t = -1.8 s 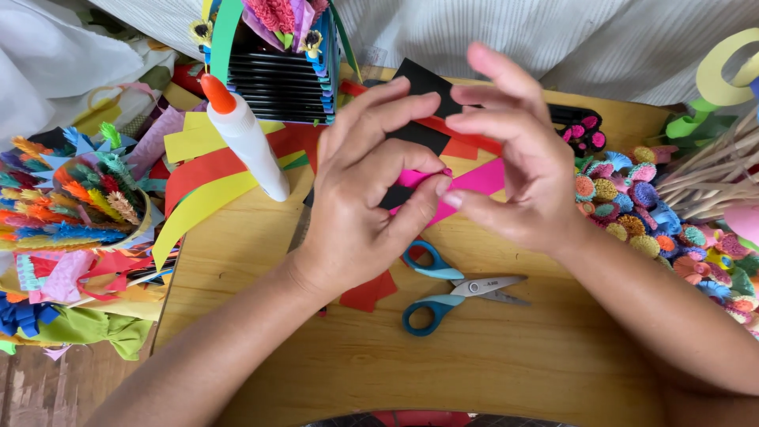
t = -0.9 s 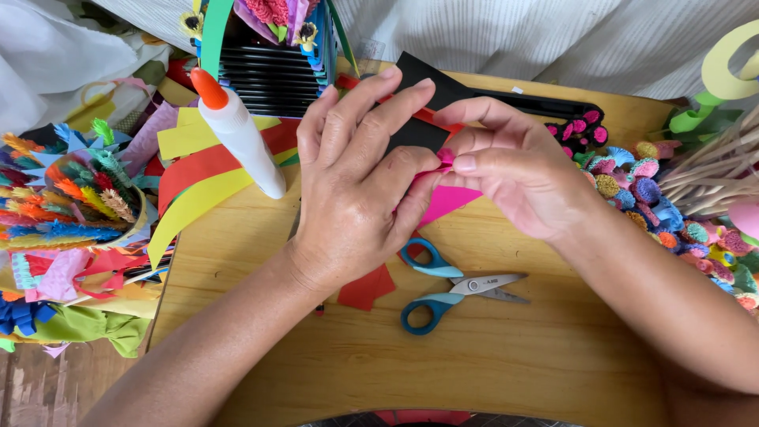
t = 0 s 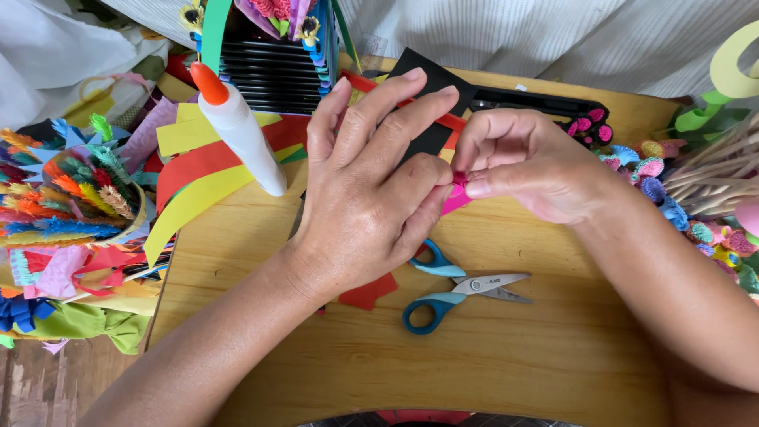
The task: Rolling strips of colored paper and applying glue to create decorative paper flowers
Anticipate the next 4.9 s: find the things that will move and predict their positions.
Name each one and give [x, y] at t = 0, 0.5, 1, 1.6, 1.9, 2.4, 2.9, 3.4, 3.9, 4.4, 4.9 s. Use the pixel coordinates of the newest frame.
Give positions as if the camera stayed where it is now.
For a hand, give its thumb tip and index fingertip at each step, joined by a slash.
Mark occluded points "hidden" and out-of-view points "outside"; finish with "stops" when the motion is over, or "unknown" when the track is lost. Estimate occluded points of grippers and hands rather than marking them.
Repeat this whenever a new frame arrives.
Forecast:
fringed pink paper strip coil: [459, 180] [457, 181] [452, 168] [445, 171] [442, 173] [448, 165] [452, 168] [455, 172] [456, 160] [453, 166] [451, 160]
left hand: [449, 176]/[436, 185] [444, 174]/[436, 185] [439, 167]/[439, 174] [431, 159]/[430, 171] [432, 159]/[426, 173] [441, 166]/[444, 149] [439, 170]/[443, 174] [439, 168]/[448, 173] [440, 167]/[447, 172] [437, 166]/[444, 172] [438, 164]/[443, 160]
right hand: [468, 189]/[464, 166] [474, 179]/[453, 166] [460, 175]/[458, 157] [447, 172]/[444, 157] [446, 180]/[451, 167] [455, 177]/[462, 162] [456, 174]/[463, 160] [452, 175]/[459, 160] [453, 168]/[462, 154] [446, 182]/[455, 156] [453, 167]/[455, 151]

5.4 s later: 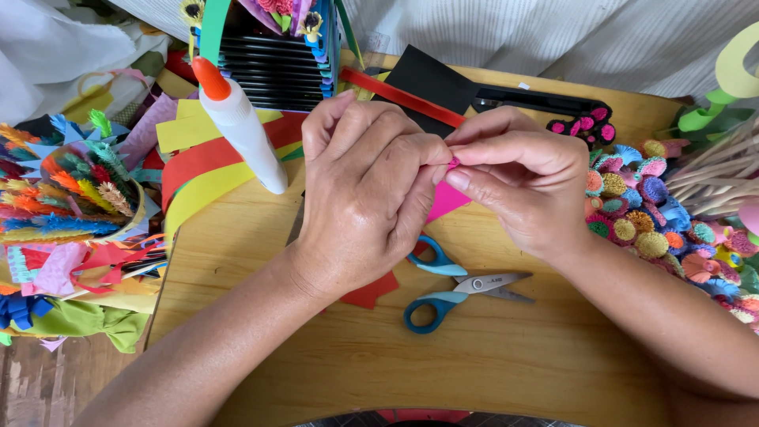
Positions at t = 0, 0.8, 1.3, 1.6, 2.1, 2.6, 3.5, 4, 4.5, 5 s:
fringed pink paper strip coil: [453, 163] [458, 169] [459, 173] [459, 175] [457, 174] [448, 168] [421, 133] [442, 165] [449, 172] [450, 181]
left hand: [438, 156]/[440, 162] [445, 161]/[439, 165] [448, 162]/[441, 163] [450, 161]/[442, 163] [452, 162]/[437, 168] [447, 164]/[438, 136] [414, 128]/[418, 134] [450, 167]/[434, 170] [446, 169]/[436, 164] [451, 172]/[439, 174]
right hand: [447, 177]/[454, 156] [452, 186]/[461, 163] [457, 185]/[462, 167] [458, 185]/[459, 166] [457, 187]/[456, 167] [453, 199]/[447, 155] [437, 235]/[420, 117] [444, 175]/[444, 146] [441, 165]/[445, 151] [450, 182]/[451, 157]

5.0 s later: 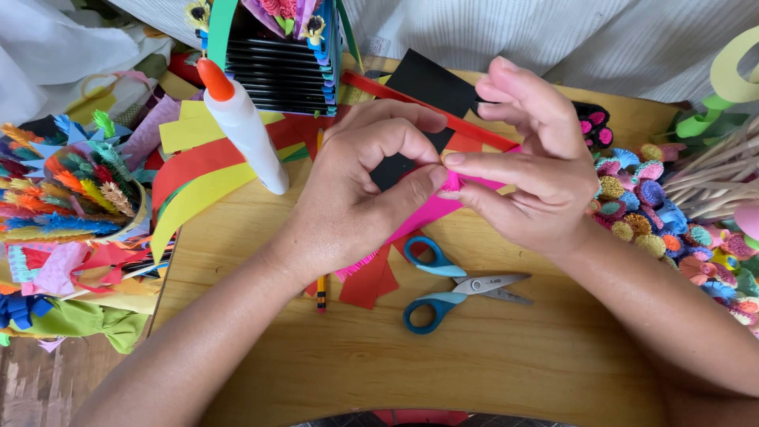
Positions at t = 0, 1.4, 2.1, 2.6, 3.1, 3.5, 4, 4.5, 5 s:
fringed pink paper strip coil: [451, 181] [448, 167] [449, 183] [459, 192] [448, 172] [455, 173] [451, 180] [458, 177] [503, 140]
left hand: [452, 172]/[440, 175] [447, 173]/[443, 152] [446, 173]/[433, 175] [453, 185]/[461, 180] [455, 174]/[448, 171] [450, 172]/[444, 160] [449, 172]/[439, 174] [455, 177]/[470, 161] [503, 133]/[495, 130]
right hand: [451, 183]/[451, 158] [454, 153]/[457, 146] [446, 180]/[451, 156] [452, 193]/[459, 167] [449, 183]/[456, 153] [453, 168]/[457, 152] [450, 176]/[452, 155] [451, 184]/[461, 150] [487, 147]/[499, 113]

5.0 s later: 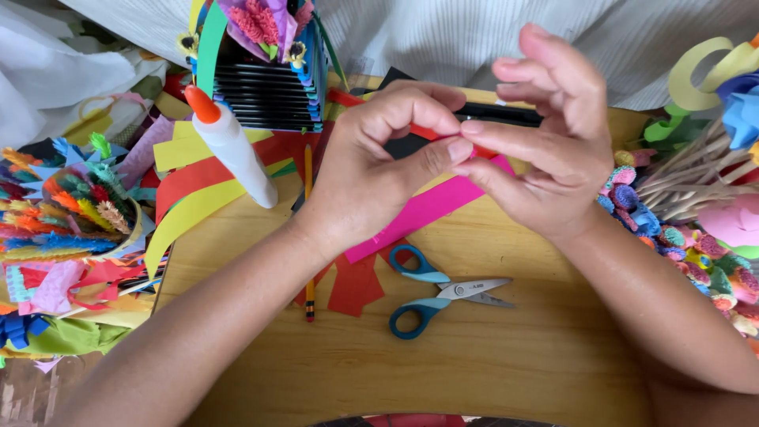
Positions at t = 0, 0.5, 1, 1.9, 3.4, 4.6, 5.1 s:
fringed pink paper strip coil: [472, 152] [486, 124] [481, 133] [464, 123] [479, 133] stops
left hand: [469, 146]/[462, 144] [483, 124]/[482, 119] [477, 124]/[471, 129] [485, 130]/[473, 126] [478, 129]/[485, 127] [474, 124]/[469, 128] [473, 125]/[482, 122]
right hand: [460, 159]/[469, 127] [475, 134]/[486, 107] [470, 143]/[479, 114] [474, 136]/[481, 113] [466, 151]/[486, 102] [475, 149]/[481, 112] [477, 148]/[486, 92]

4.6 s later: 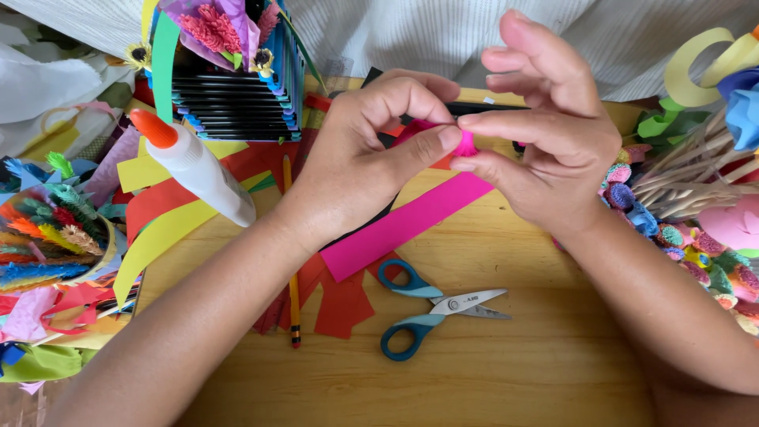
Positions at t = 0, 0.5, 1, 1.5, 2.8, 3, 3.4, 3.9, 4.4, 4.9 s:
fringed pink paper strip coil: [464, 144] [464, 142] [444, 132] [455, 131] [446, 130] [460, 132] [459, 134] [465, 151] [468, 159] [460, 145]
left hand: [459, 135]/[454, 140] [458, 139]/[467, 134] [457, 130]/[453, 129] [451, 128]/[448, 127] [468, 140]/[462, 134] [459, 128]/[457, 126] [456, 127]/[450, 130] [458, 142]/[458, 143] [461, 155]/[472, 140] [459, 140]/[457, 135]
right hand: [461, 161]/[467, 119] [464, 160]/[471, 98] [452, 137]/[455, 116] [444, 137]/[456, 112] [459, 142]/[463, 120] [462, 137]/[467, 113] [456, 137]/[464, 116] [454, 162]/[467, 130] [456, 171]/[469, 138] [439, 154]/[460, 115]

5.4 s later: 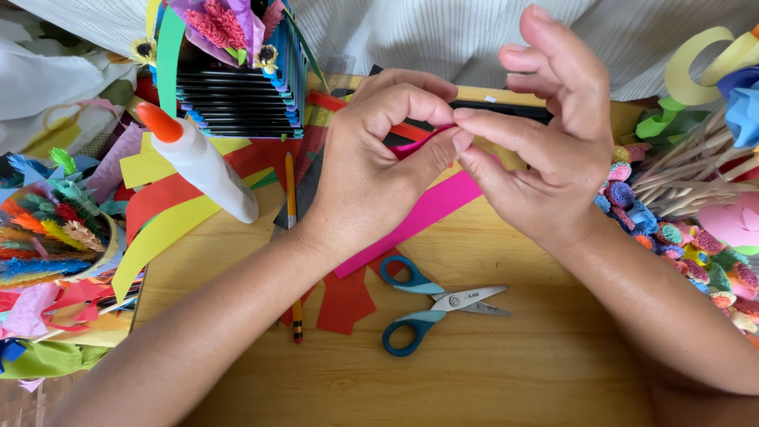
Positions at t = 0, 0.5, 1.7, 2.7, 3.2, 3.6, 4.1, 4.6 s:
fringed pink paper strip coil: [442, 130] [452, 131] [438, 129] [468, 154] [453, 125] [450, 114] [462, 122] [462, 121]
left hand: [469, 129]/[460, 124] [457, 124]/[455, 128] [466, 140]/[455, 132] [462, 153]/[479, 129] [457, 128]/[463, 118] [463, 118]/[462, 108] [464, 120]/[469, 106] [458, 114]/[462, 107]
right hand: [463, 129]/[460, 118] [447, 132]/[456, 110] [451, 140]/[458, 114] [457, 161]/[469, 130] [445, 154]/[468, 105] [465, 130]/[473, 115] [472, 121]/[482, 111] [471, 124]/[481, 111]

